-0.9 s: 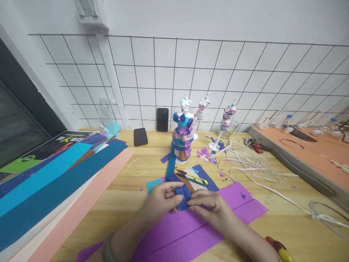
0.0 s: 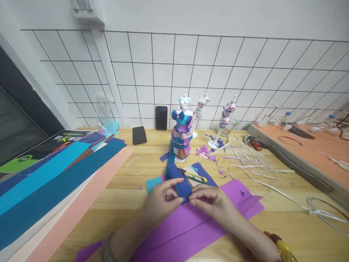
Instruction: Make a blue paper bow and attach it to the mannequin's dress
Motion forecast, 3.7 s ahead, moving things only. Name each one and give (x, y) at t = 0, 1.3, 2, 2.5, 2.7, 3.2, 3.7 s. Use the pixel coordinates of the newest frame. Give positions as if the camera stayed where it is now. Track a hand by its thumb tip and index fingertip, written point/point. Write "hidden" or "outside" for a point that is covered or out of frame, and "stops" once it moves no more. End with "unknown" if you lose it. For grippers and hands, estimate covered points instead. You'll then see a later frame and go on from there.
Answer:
right hand: (190, 201)/(188, 203) (189, 198)/(190, 201) (190, 198)/(190, 201) (190, 197)/(190, 201) (189, 198)/(190, 201) (189, 196)/(190, 200) (189, 196)/(190, 188)

